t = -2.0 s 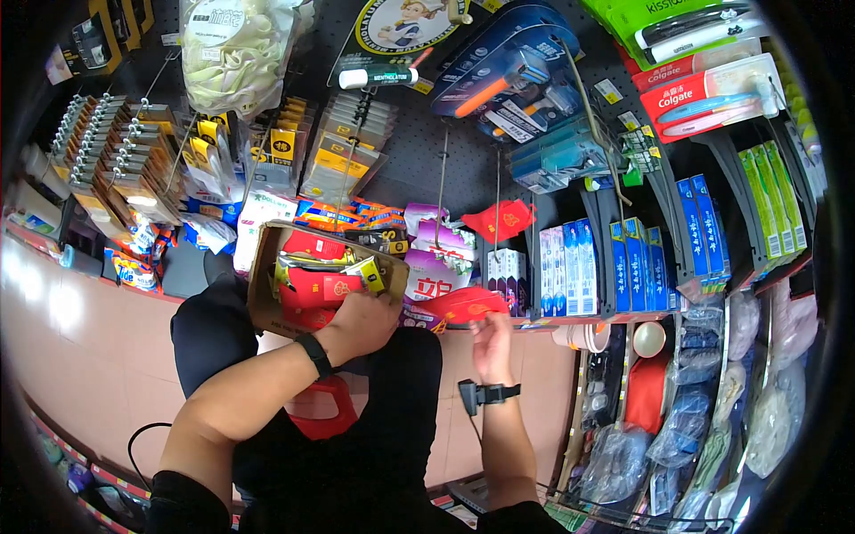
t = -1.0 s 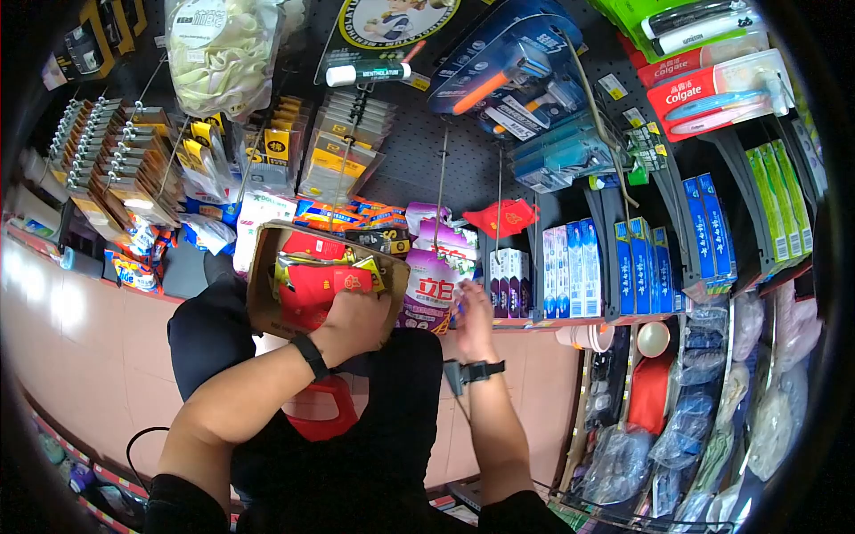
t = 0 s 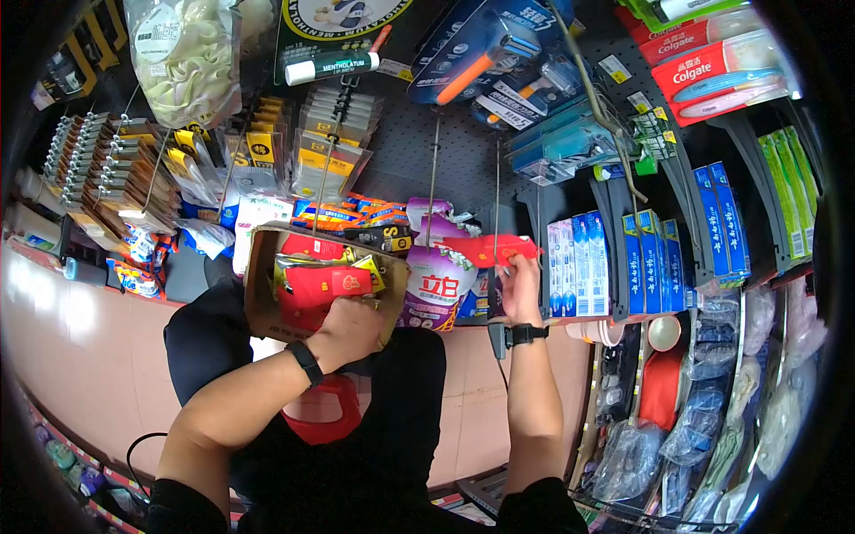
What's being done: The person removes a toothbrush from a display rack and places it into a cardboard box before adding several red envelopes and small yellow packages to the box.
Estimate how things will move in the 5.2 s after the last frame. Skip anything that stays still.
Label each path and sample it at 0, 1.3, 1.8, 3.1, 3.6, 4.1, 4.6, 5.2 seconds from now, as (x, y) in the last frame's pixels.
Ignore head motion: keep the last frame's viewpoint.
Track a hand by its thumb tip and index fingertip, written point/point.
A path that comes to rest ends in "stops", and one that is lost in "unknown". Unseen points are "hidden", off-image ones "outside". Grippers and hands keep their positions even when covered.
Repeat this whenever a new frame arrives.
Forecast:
open cardboard box: (325, 284) (296, 288) (324, 303) stops
red sock pair with gold print: (490, 250) (307, 281) (319, 274) stops
left hand: (366, 328)/(367, 325) (353, 286)/(346, 263) (339, 344)/(343, 327) (340, 371)/(331, 348) (335, 360)/(328, 338) stops
right hand: (514, 257)/(516, 245) (348, 308)/(345, 293) (335, 358)/(326, 352) (328, 361)/(323, 359) stops

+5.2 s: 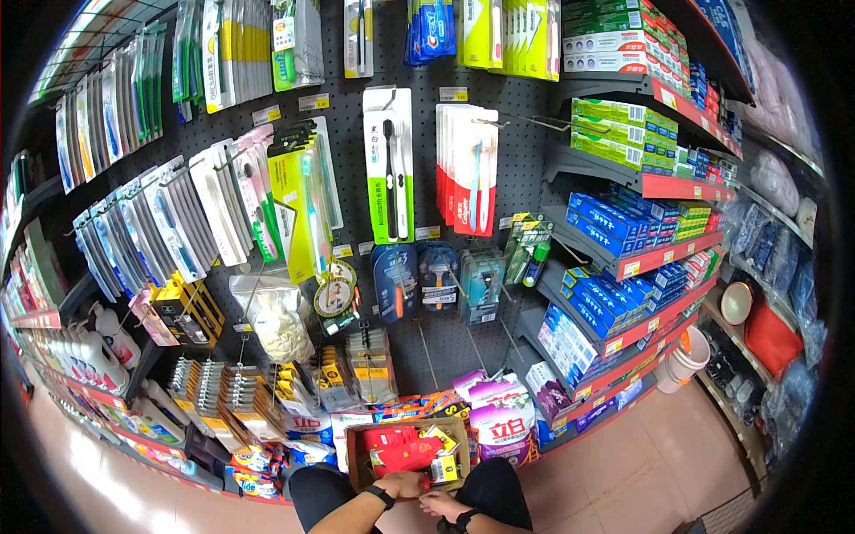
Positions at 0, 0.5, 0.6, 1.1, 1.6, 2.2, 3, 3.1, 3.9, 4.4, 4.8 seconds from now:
open cardboard box: (407, 454) (407, 454) (407, 456) (405, 454) (396, 450) (389, 450) (388, 450) stops
right hand: (421, 497)/(418, 499) (421, 498)/(418, 499) (420, 497)/(418, 499) (420, 497)/(418, 499) (422, 497)/(419, 499) (452, 448)/(444, 452) (396, 354)/(414, 380) (393, 359)/(406, 387) (377, 377)/(391, 365) (366, 373)/(386, 357) (362, 368)/(382, 357)

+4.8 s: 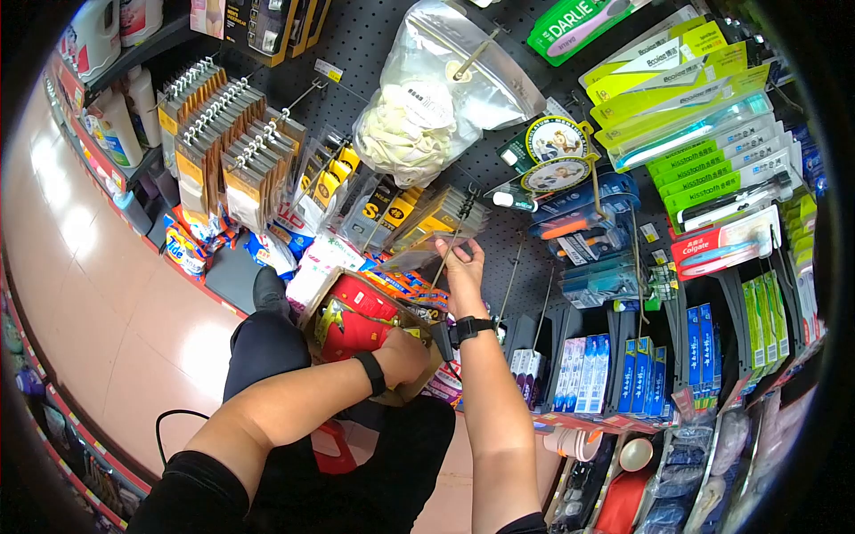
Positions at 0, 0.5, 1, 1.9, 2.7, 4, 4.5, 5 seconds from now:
gray sock pack with yellow label: (421, 251) (405, 253) (414, 318) (361, 340) (349, 327) stops
olive sock pack with yellow label: hidden (423, 234) (423, 234) (423, 234) (423, 234) (414, 250) (421, 246) (418, 252)
left hand: (405, 373)/(407, 362) (409, 367)/(407, 363) (396, 389)/(398, 378) (414, 343)/(411, 320) (404, 353)/(398, 343) (405, 356)/(401, 348) stops
right hand: (441, 241)/(462, 241) (431, 263)/(431, 259) (435, 337)/(434, 326) (414, 369)/(415, 356) (455, 256)/(468, 248) (451, 250)/(450, 244) (456, 245)/(456, 245) (455, 240)/(456, 247)

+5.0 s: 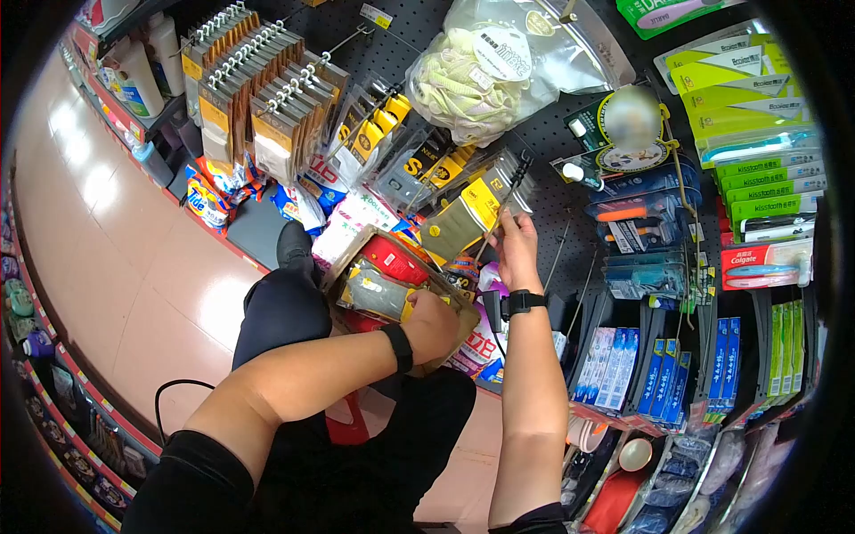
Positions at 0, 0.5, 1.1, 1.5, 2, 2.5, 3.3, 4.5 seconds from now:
olive sock pack with yellow label: (464, 218) (471, 217) (453, 285) (464, 345) (387, 297) (383, 282) stops
black sock pack with yellow label: hidden hidden (472, 199) (472, 199) (472, 199) (472, 199) (470, 201) (450, 229)
left hand: (440, 331)/(433, 322) (438, 333)/(432, 322) (428, 354)/(429, 342) (433, 333)/(437, 315) (449, 322)/(446, 311) (435, 335)/(428, 321) stops
right hand: (504, 209)/(504, 216) (505, 215)/(506, 204) (476, 307)/(478, 296) (484, 365)/(488, 352) (435, 347)/(429, 334) (447, 324)/(443, 314) (504, 208)/(509, 205) (495, 233)/(496, 221)

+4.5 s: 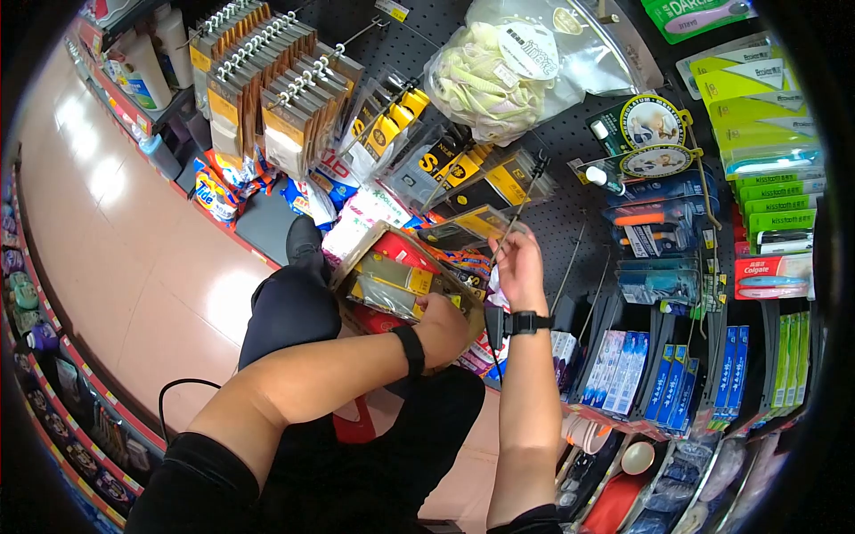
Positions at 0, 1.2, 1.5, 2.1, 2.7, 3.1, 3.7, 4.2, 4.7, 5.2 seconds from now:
black sock pack with yellow label: (465, 228) (424, 315) (412, 280) (399, 268) (399, 268) (399, 268) (399, 268) (399, 268) (399, 268) hidden
black sock pack with yellow label: (488, 190) (488, 190) (488, 190) (488, 190) (490, 193) (487, 193) (476, 212) (467, 285) (455, 343) (409, 285)
left hand: (445, 338)/(440, 325) (450, 331)/(448, 322) (472, 320)/(474, 304) (441, 336)/(435, 325) (442, 338)/(437, 326) (444, 338)/(439, 325) (444, 341)/(439, 327) (442, 343)/(441, 328) (453, 321)/(448, 307) (475, 312)/(474, 300)
right hand: (511, 234)/(512, 221) (456, 365)/(450, 356) (449, 353)/(438, 345) (527, 261)/(516, 248) (529, 203)/(545, 201) (520, 193)/(538, 196) (512, 221)/(513, 213) (499, 299)/(503, 294) (472, 370)/(474, 354) (451, 349)/(442, 339)

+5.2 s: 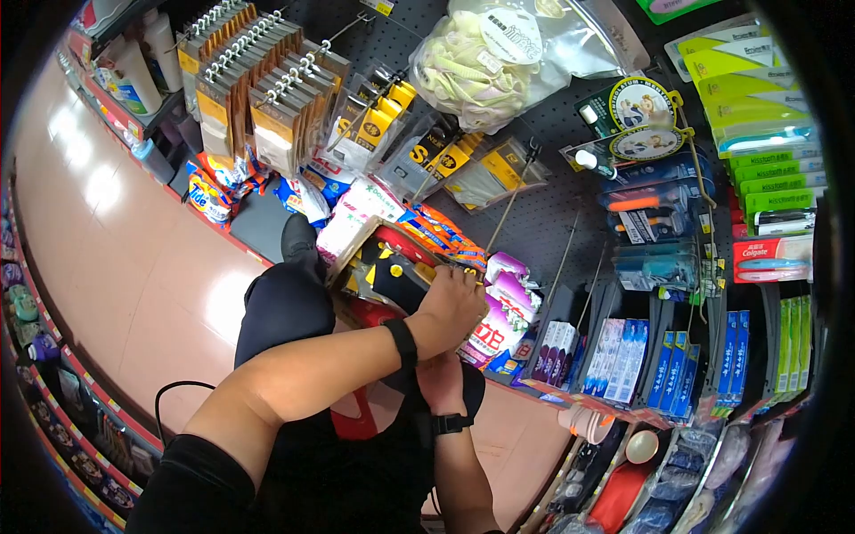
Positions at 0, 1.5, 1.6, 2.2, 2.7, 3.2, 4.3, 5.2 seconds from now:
black sock pack with yellow label: (402, 278) (385, 262) (385, 262) (385, 262) (385, 262) hidden hidden hidden
gray sock pack with yellow label: (486, 178) (469, 198) (461, 216) (468, 301) (435, 316) (398, 281) stops
black sock pack with yellow label: hidden (491, 171) (491, 171) (491, 171) (491, 171) (491, 171) (487, 173) (447, 233)
left hand: (470, 303)/(469, 291) (441, 327)/(437, 316) (441, 326)/(437, 313) (439, 327)/(435, 313) (455, 313)/(455, 297) (443, 327)/(440, 310) (442, 322)/(436, 311) (442, 338)/(439, 326)
right hand: (449, 342)/(439, 332) (509, 213)/(510, 204) (499, 226)/(501, 215) (507, 327)/(511, 322) (468, 360)/(470, 344) (442, 351)/(434, 346) (518, 185)/(524, 178) (496, 249)/(499, 233)

